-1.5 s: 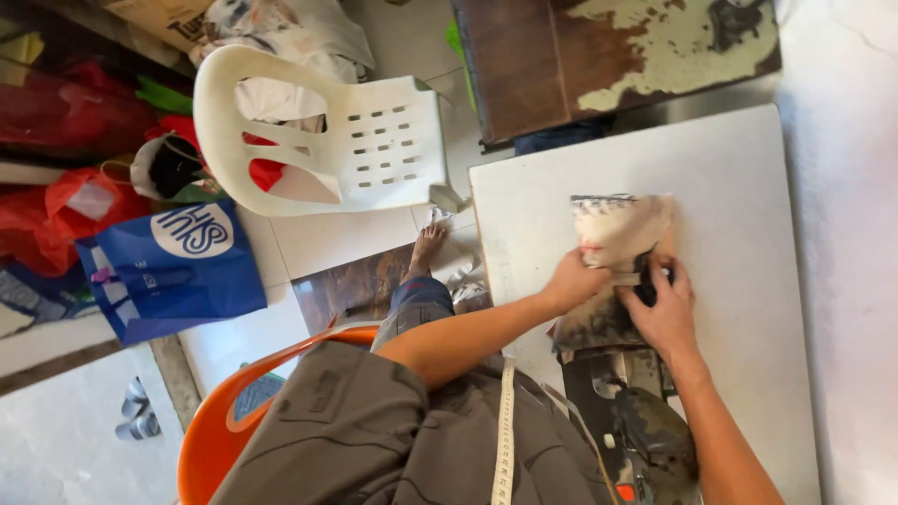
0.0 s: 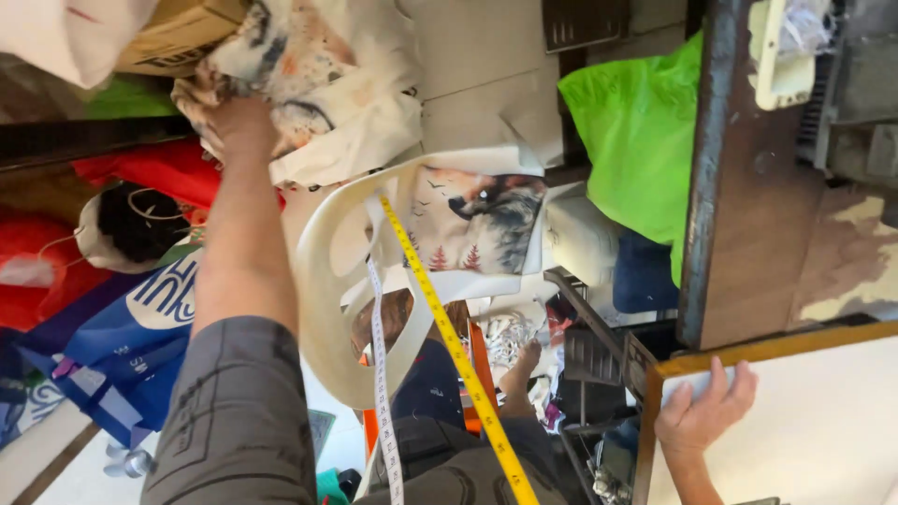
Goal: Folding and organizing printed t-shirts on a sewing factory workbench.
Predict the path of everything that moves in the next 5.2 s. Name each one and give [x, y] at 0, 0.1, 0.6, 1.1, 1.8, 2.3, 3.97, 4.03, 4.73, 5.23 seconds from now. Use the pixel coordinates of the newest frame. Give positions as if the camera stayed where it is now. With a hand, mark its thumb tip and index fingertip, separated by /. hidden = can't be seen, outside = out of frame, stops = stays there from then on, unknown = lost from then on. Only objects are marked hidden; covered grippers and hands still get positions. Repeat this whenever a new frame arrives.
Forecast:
white t-shirt with orange wildcat print: [302, 91] [299, 86] outside outside outside outside outside outside outside outside
left hand: [260, 129]/[249, 140] [246, 134]/[242, 152] outside unknown
right hand: [689, 385]/[718, 362] [689, 388]/[717, 365] [683, 406]/[721, 388] outside outside outside outside outside outside outside

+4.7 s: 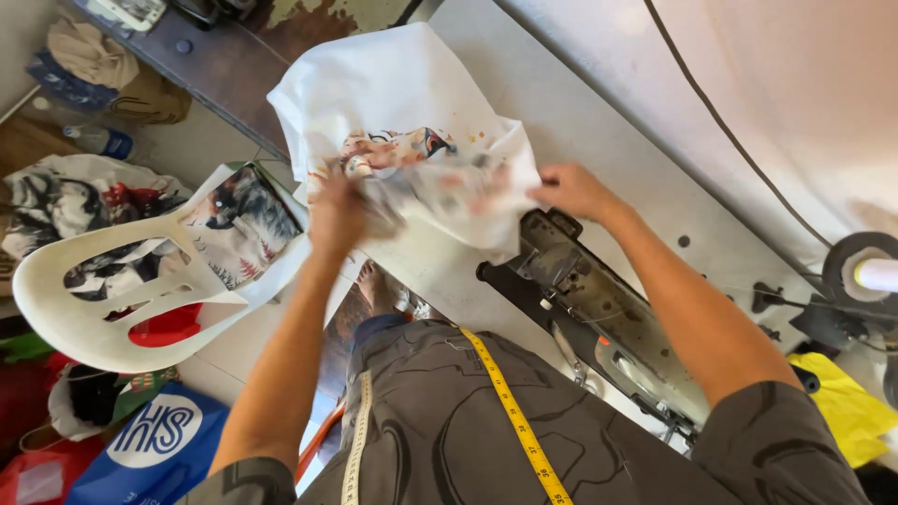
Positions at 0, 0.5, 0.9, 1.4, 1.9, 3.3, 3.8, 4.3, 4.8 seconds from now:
white t-shirt with orange wildcat print: [407, 147] [363, 151] [238, 199] [190, 334] [51, 345] outside [115, 378] [69, 232] [460, 123]
left hand: [360, 200]/[364, 192] [293, 84]/[288, 97] outside/[25, 183] [54, 354]/outside outside outside outside [231, 420]/[240, 389] [484, 229]/[487, 203]
right hand: [527, 195]/[529, 190] [401, 184]/[407, 122] [347, 220]/[337, 222] [261, 238]/[250, 193] [316, 176]/[323, 172] [243, 222]/[260, 208] [229, 190]/[197, 185] outside [551, 209]/[546, 177]

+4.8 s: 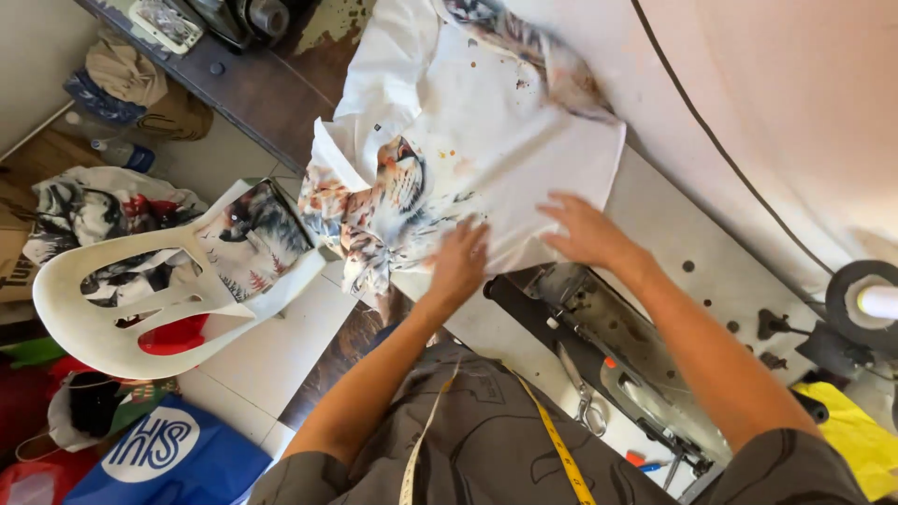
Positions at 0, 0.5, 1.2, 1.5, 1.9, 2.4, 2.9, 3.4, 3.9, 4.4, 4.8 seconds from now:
white t-shirt with orange wildcat print: [463, 147] [470, 156] [456, 162] [458, 158] [440, 111] [462, 157] [461, 160] [463, 151] [473, 139] [460, 123] [468, 193]
left hand: [484, 248]/[487, 223] [386, 188]/[372, 164] [348, 252]/[355, 259] [327, 260]/[323, 275] [316, 132]/[301, 140] [304, 204]/[301, 218] [316, 189]/[309, 181] [368, 118]/[363, 113] [396, 32]/outside [337, 38]/[335, 20] [359, 232]/[361, 223]
right hand: [549, 231]/[544, 200] [606, 264]/[597, 238] [582, 265]/[600, 269] [622, 251]/[633, 243] [614, 132]/[639, 128] [623, 225]/[629, 231] [620, 220]/[630, 207] [610, 202]/[620, 195] [506, 66]/[501, 31] [562, 116]/[578, 114] [613, 227]/[617, 221]

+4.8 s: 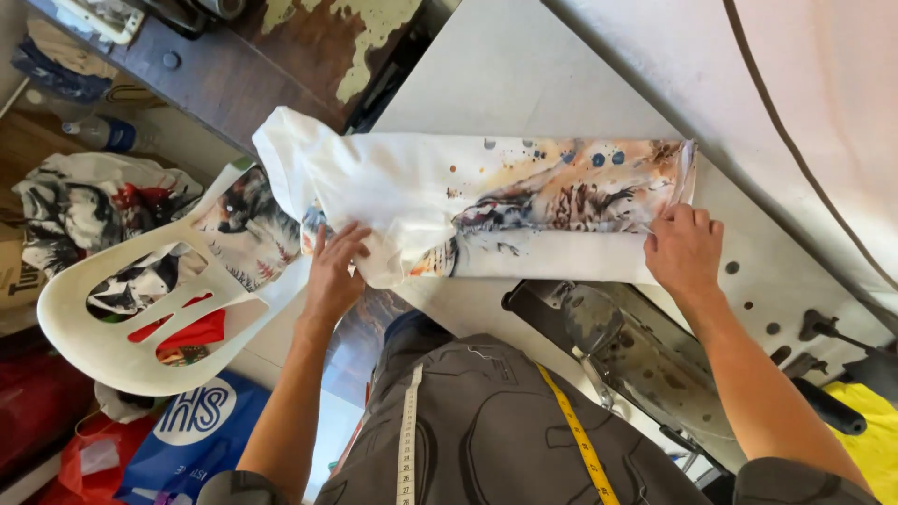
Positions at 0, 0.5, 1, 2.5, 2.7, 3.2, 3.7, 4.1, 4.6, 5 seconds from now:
white t-shirt with orange wildcat print: [484, 208] [482, 199] [480, 205] [456, 204] [453, 204] [511, 197] [466, 183] [452, 173] [388, 160] [366, 184]
left hand: [363, 264]/[365, 259] [357, 179]/[355, 182] [327, 177]/[325, 179] [448, 206]/[435, 167] [447, 205]/[436, 165] [494, 194]/[491, 161] [492, 213]/[485, 204] [479, 263]/[478, 218] [408, 242]/[415, 244] [350, 288]/[313, 273]
right hand: [650, 237]/[656, 229] [401, 256]/[405, 188] [436, 209]/[447, 197] [714, 193]/[744, 172] [667, 223]/[711, 211] [683, 225]/[711, 209] [571, 217]/[585, 193] [557, 214]/[577, 193] [390, 196]/[405, 163] [370, 223]/[387, 185]

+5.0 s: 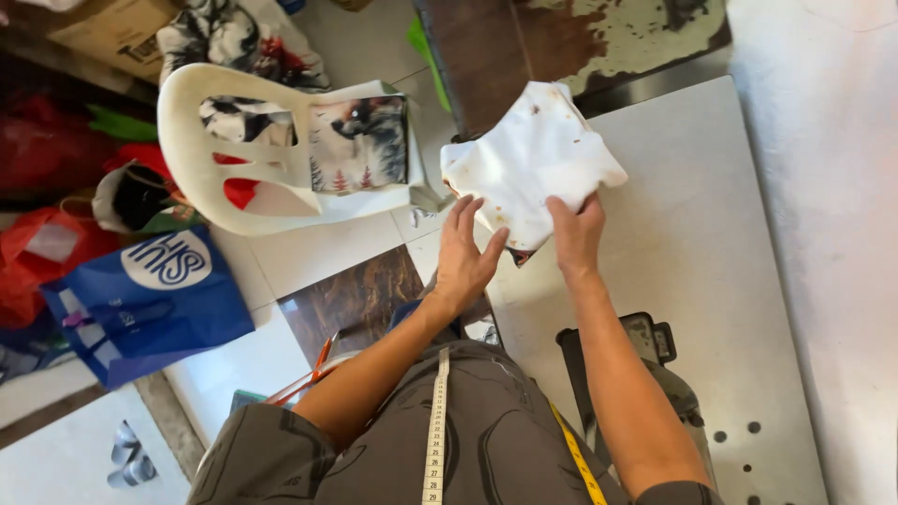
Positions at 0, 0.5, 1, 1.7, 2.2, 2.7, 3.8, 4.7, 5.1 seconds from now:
white t-shirt with orange wildcat print: [530, 166] [388, 230] [325, 112] [368, 142] [356, 131] stops
white t-shirt with black and red wolf print: [246, 49] [246, 49] [246, 49] [246, 49] [227, 35] outside [604, 206] [603, 220] [603, 240]
left hand: [502, 230]/[479, 199] [373, 225]/[369, 222] [305, 119]/[311, 120] [373, 184]/[375, 195] [196, 14]/outside outside [479, 37]/outside [585, 167]/[572, 169] [532, 125]/[535, 130]
right hand: [545, 193]/[571, 175] [437, 259]/[436, 230] [464, 172]/[491, 139] [443, 147]/[474, 125] [420, 230]/[422, 235] [458, 157]/[489, 131] [722, 248]/[761, 224] [735, 286]/[730, 290] [760, 284]/[726, 272]

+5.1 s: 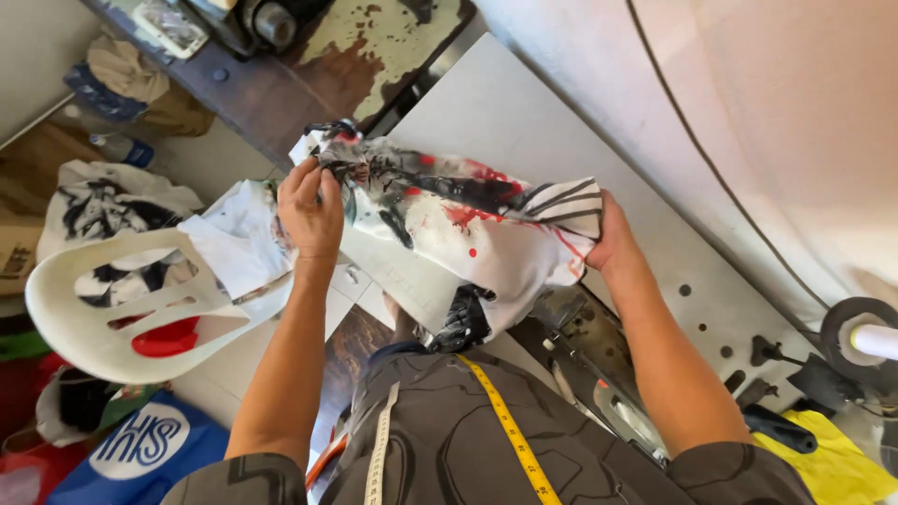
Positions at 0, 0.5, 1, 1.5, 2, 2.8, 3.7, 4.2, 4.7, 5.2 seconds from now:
white t-shirt with black and red wolf print: [456, 224] [417, 266] [417, 93] [469, 185] [473, 177] [487, 208] [488, 168] [490, 165] [487, 160] [501, 201]
left hand: [325, 173]/[332, 175] [212, 185]/[237, 189] outside/[53, 125] [410, 288]/[403, 283] [438, 194]/[421, 167] [389, 298]/[389, 303] [355, 189]/[329, 185] [351, 172]/[342, 173] [340, 177]/[331, 179] [332, 254]/[327, 242]
right hand: [591, 189]/[569, 194] [553, 213]/[567, 229] [799, 102]/[802, 96] [627, 279]/[629, 254] [577, 195]/[598, 163] [645, 284]/[638, 269] [651, 219]/[650, 228] [658, 225]/[659, 229] [655, 228]/[655, 237] [657, 269]/[665, 281]

